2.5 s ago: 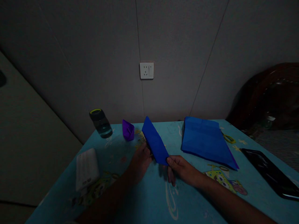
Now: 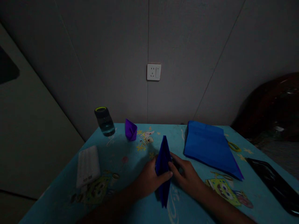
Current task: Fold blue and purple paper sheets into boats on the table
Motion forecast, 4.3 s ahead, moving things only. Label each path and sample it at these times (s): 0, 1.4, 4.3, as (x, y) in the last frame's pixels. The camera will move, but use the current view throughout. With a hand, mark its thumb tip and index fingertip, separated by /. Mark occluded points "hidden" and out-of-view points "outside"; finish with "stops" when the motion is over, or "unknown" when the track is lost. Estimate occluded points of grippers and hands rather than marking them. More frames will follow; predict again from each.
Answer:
dark blue paper boat: (164, 169) (156, 155) (167, 172)
left hand: (172, 172)/(170, 157) (153, 151)/(155, 149) (163, 157)/(167, 158)
right hand: (169, 163)/(164, 151) (157, 189)/(157, 179) (181, 151)/(180, 141)

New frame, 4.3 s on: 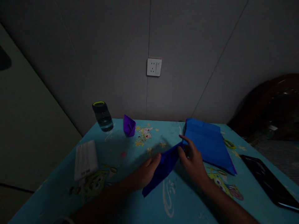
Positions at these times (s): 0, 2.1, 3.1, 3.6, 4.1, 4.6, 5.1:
dark blue paper boat: (164, 166) (158, 158) (159, 152) (159, 152) (156, 155) (157, 154) (154, 166)
left hand: (161, 153)/(165, 154) (156, 149)/(158, 149) (164, 157)/(157, 141) (160, 151)/(157, 141) (157, 148)/(159, 143) (150, 143)/(151, 146) (151, 143)/(154, 140)
right hand: (178, 147)/(178, 137) (164, 165)/(158, 159) (163, 168)/(162, 165) (165, 166)/(161, 159) (164, 168)/(161, 164) (166, 167)/(163, 165) (164, 176)/(163, 174)

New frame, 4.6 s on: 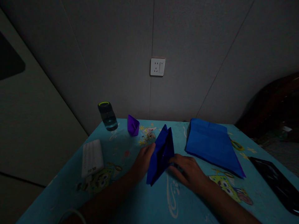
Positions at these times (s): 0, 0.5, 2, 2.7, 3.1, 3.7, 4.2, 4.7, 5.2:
dark blue paper boat: (161, 154) (158, 166) (155, 173) (155, 171) (155, 172) (155, 173) (154, 171) (154, 170) (155, 167)
left hand: (154, 143)/(155, 146) (155, 143)/(158, 140) (155, 142)/(159, 143) (154, 143)/(154, 135) (154, 145)/(157, 137) (157, 146)/(156, 135) (155, 145)/(149, 142) (151, 142)/(153, 144) (151, 144)/(153, 146)
right hand: (170, 168)/(167, 165) (169, 176)/(167, 174) (166, 180)/(165, 178) (167, 178)/(165, 177) (167, 179)/(165, 178) (168, 177)/(166, 177) (168, 177)/(166, 176) (168, 176)/(166, 175) (167, 174)/(166, 174)

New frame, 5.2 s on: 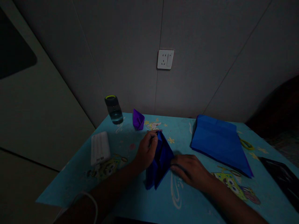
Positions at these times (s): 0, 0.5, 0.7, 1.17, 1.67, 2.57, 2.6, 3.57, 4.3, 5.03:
dark blue paper boat: (160, 161) (160, 160) (161, 158) (170, 140) (168, 142) (172, 140) (171, 140) (172, 139) (178, 151) (175, 153)
left hand: (156, 138)/(159, 140) (161, 141)/(167, 137) (161, 144)/(168, 135) (166, 143)/(168, 135) (166, 141)/(169, 136) unknown
right hand: (171, 168)/(170, 168) (171, 170)/(170, 169) (172, 166)/(169, 165) (181, 151)/(177, 150) (174, 159)/(166, 151) (175, 164)/(165, 161) (174, 165)/(165, 162) (173, 162)/(171, 159) (192, 140)/(192, 132) (195, 142)/(191, 142)

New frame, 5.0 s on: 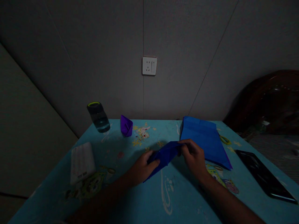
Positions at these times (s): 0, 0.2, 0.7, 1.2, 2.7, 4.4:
dark blue paper boat: (164, 156) (163, 154) (158, 162) (163, 157) (158, 163) (158, 155)
right hand: (181, 144)/(178, 144) (179, 144)/(175, 139) (171, 150)/(167, 141) (174, 147)/(170, 143) (172, 146)/(167, 148) (165, 160)/(158, 155)

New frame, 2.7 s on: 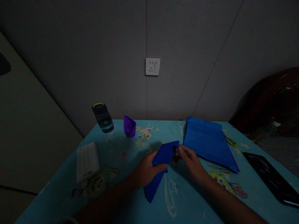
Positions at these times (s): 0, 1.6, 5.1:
dark blue paper boat: (161, 165) (162, 156) (145, 128)
left hand: (168, 166)/(168, 157) (163, 154)/(166, 152) (154, 147)/(157, 156)
right hand: (176, 147)/(170, 149) (169, 162)/(161, 157) unknown

